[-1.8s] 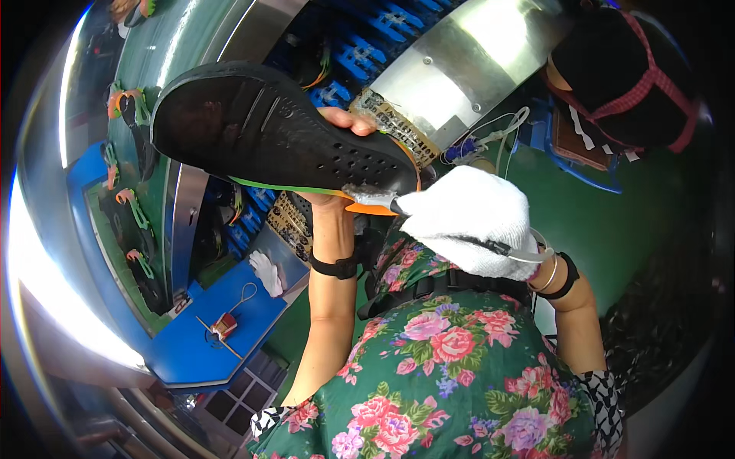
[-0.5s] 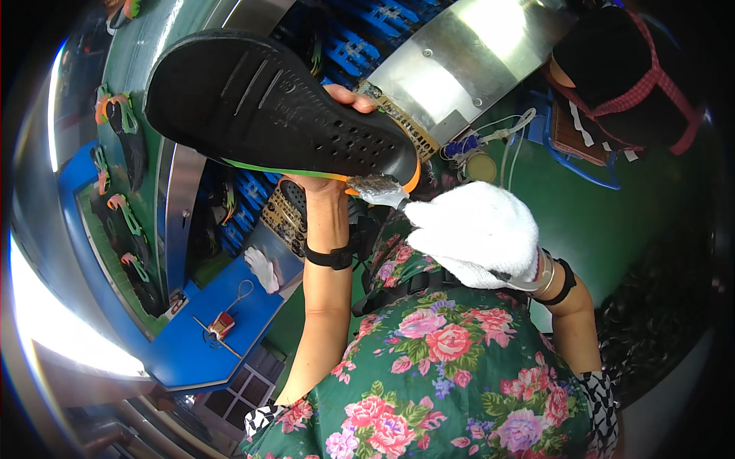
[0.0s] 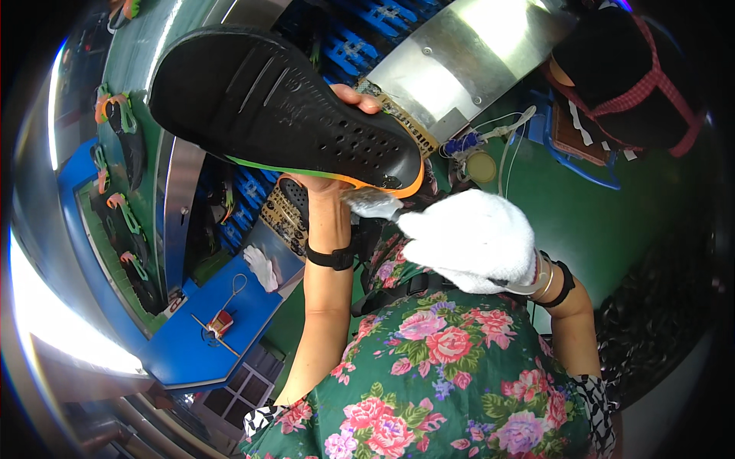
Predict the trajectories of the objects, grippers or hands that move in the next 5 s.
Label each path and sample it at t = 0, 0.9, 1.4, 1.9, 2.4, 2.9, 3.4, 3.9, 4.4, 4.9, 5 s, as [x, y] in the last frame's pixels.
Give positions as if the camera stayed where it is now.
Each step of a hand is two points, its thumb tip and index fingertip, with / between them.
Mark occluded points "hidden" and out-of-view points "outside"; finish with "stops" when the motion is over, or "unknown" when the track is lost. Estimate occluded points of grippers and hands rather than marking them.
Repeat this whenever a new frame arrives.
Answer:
black shoe sole with orange and green trim: [284, 112] [291, 117] [334, 90] [413, 106] [399, 119] [411, 123] [375, 121] [380, 114] [356, 92] [325, 100] [324, 101]
glue brush with black handle and feed tube: [405, 218] [428, 215] [425, 198] [413, 226] [423, 206] [439, 146] [402, 132] [370, 133] [379, 137] [392, 144] [382, 188]
left hand: [255, 164]/[335, 94] [281, 162]/[356, 107] [265, 109]/[373, 70] [314, 83]/[414, 83] [332, 79]/[418, 96] [383, 134]/[410, 125] [323, 133]/[411, 93] [348, 141]/[412, 120] [320, 120]/[404, 78] [295, 116]/[373, 62] [290, 121]/[366, 62]
right hand: [424, 252]/[411, 248] [450, 231]/[447, 215] [436, 225]/[425, 216] [442, 261]/[417, 251] [443, 214]/[439, 202] [455, 158]/[446, 146] [433, 163]/[418, 149] [409, 174]/[380, 144] [394, 181]/[365, 155] [419, 188]/[402, 174] [406, 217]/[388, 210]

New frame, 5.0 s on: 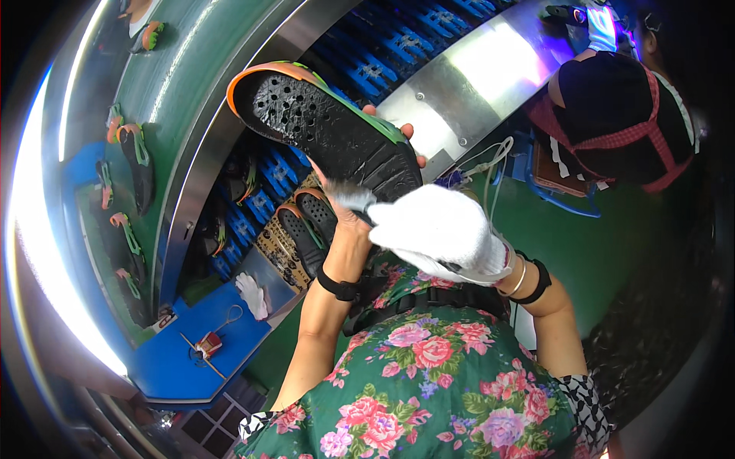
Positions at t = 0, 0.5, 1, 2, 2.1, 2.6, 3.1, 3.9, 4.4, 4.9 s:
black shoe sole with orange and green trim: [331, 138] [327, 140] [339, 136] [394, 132] [404, 140] [425, 155] [392, 151] [365, 139] [347, 145] [250, 170]
glue brush with black handle and feed tube: [377, 215] [400, 208] [399, 270] [399, 238] [401, 262] [405, 233] [426, 151] [462, 223] [483, 197] [461, 192]
left hand: [299, 153]/[368, 107] [290, 153]/[376, 108] [294, 157]/[403, 125] [336, 133]/[407, 124] [343, 141]/[403, 132] [363, 150]/[401, 153] [353, 152]/[409, 145] [323, 161]/[364, 138] [300, 173]/[348, 142] [224, 210]/[280, 175]
right hand: [396, 241]/[381, 233] [417, 235]/[409, 222] [416, 274]/[409, 268] [422, 262]/[403, 257] [431, 278]/[414, 271] [428, 254]/[411, 250] [440, 170]/[437, 158] [479, 228]/[480, 218] [493, 201]/[491, 188] [475, 193]/[474, 182]

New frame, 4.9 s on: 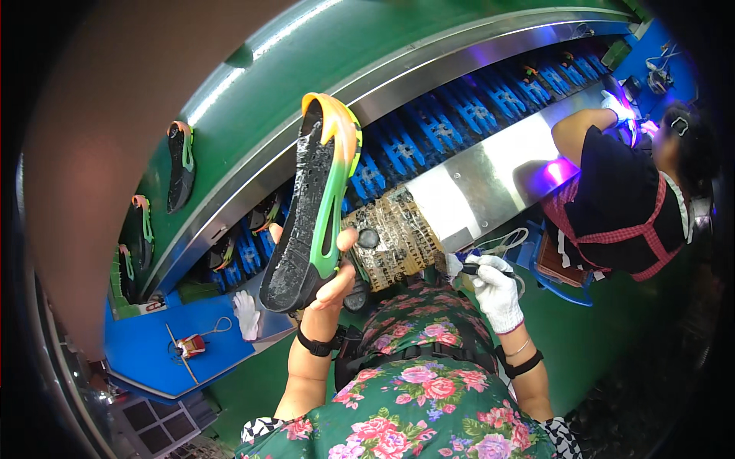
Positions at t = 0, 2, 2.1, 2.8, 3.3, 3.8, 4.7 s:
black shoe sole with orange and green trim: [312, 207] [243, 93] stops
black shoe sole with orange and green trim: hidden [333, 207] [371, 225] [407, 256] [402, 246] [386, 236] [390, 215]
glue brush with black handle and feed tube: [471, 269] [451, 251] [455, 248] [432, 212] [404, 243] [416, 250] [423, 269]
left hand: [273, 232]/[341, 220] [320, 213]/[341, 203] [360, 233]/[388, 218] [348, 249]/[404, 226] [348, 252]/[402, 235] [349, 238]/[395, 223] [352, 221]/[418, 218]
right hand: [482, 271]/[484, 262] [466, 257]/[466, 251] [472, 258]/[480, 247] [437, 258]/[432, 239] [416, 286]/[406, 268] [425, 286]/[421, 270] [439, 294]/[436, 281]

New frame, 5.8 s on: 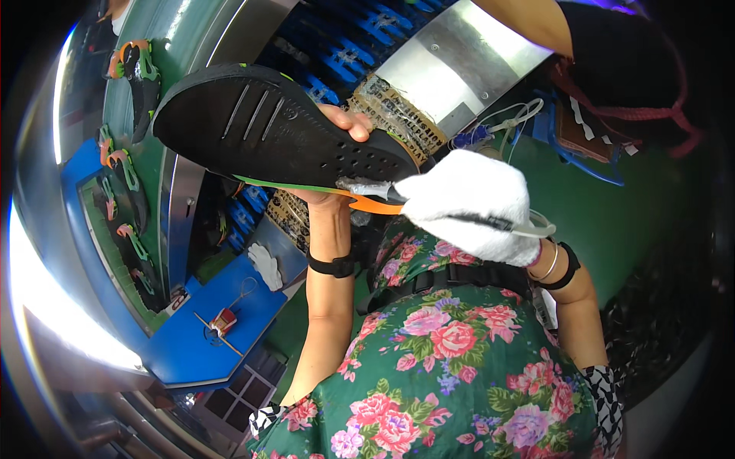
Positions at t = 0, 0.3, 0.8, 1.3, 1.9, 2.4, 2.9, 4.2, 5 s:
black shoe sole with orange and green trim: [281, 138] [283, 137] [283, 128] [287, 109] [304, 105] [315, 94] [321, 98] [329, 77] [340, 68]
glue brush with black handle and feed tube: [400, 193] [411, 194] [422, 188] [431, 178] [417, 199] [449, 182] [454, 186] [457, 181] [472, 170]
left hand: [247, 171]/[334, 120] [244, 172]/[325, 119] [242, 174]/[337, 110] [260, 148]/[351, 95] [243, 158]/[350, 87] [256, 141]/[364, 80] [277, 136]/[374, 87] [315, 107]/[392, 75] [302, 97]/[400, 69]
right hand: [423, 217]/[419, 208] [433, 219]/[430, 210] [447, 208]/[441, 194] [450, 205]/[448, 194] [439, 234]/[431, 219] [469, 219]/[462, 208] [471, 227]/[465, 218] [473, 212]/[469, 199] [494, 189]/[492, 174]

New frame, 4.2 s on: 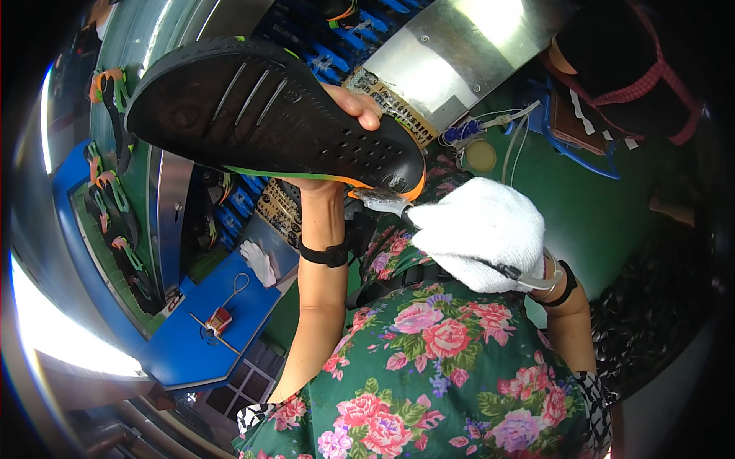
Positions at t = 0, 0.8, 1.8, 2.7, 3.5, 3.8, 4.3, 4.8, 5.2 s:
black shoe sole with orange and green trim: [273, 119] [286, 105] [290, 103] [294, 88] [324, 71] [349, 73] [429, 76] [442, 111] [402, 106]
glue brush with black handle and feed tube: [413, 215] [430, 203] [429, 209] [439, 193] [459, 170] [445, 198] [446, 186] [437, 201] [462, 114]
left hand: [262, 154]/[341, 107] [252, 140]/[352, 97] [276, 123]/[351, 94] [285, 123]/[363, 83] [302, 94]/[387, 77] [247, 101]/[391, 54] [312, 41]/[445, 48] [399, 50]/[440, 80] [342, 65]/[433, 76]
right hand: [432, 244]/[423, 236] [455, 221]/[449, 209] [448, 249]/[440, 238] [458, 227]/[453, 223] [479, 203]/[476, 190] [474, 225]/[466, 215] [470, 226]/[451, 211] [467, 233]/[448, 227] [486, 123]/[481, 107]

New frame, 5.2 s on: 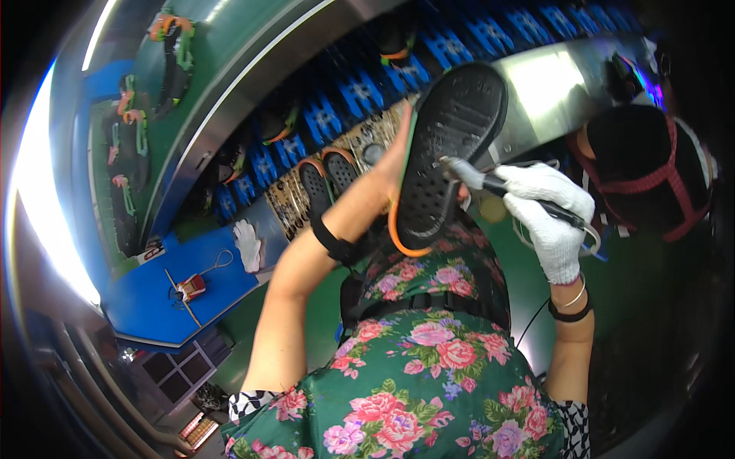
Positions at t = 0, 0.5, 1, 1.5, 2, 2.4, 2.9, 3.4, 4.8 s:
black shoe sole with orange and green trim: [442, 155] [453, 158] [431, 140] [424, 143] [414, 108] [395, 98] [394, 104] [415, 106] [436, 114]
glue brush with black handle and feed tube: [494, 184] [482, 180] [476, 159] [466, 139] [431, 184] [449, 174] [436, 233] [439, 220] [434, 230]
left hand: [405, 100]/[477, 139] [420, 152]/[449, 155] [389, 133]/[464, 128] [400, 144]/[458, 140] [376, 117]/[461, 109] [358, 109]/[451, 89] [347, 107]/[449, 86] [350, 111]/[457, 105] [371, 104]/[429, 107]
right hand: [509, 197]/[511, 184] [495, 200]/[491, 185] [490, 194]/[491, 187] [473, 197]/[474, 162] [451, 224]/[442, 199] [460, 216]/[458, 200] [455, 253]/[453, 238] [450, 250]/[439, 241] [455, 251]/[455, 237]

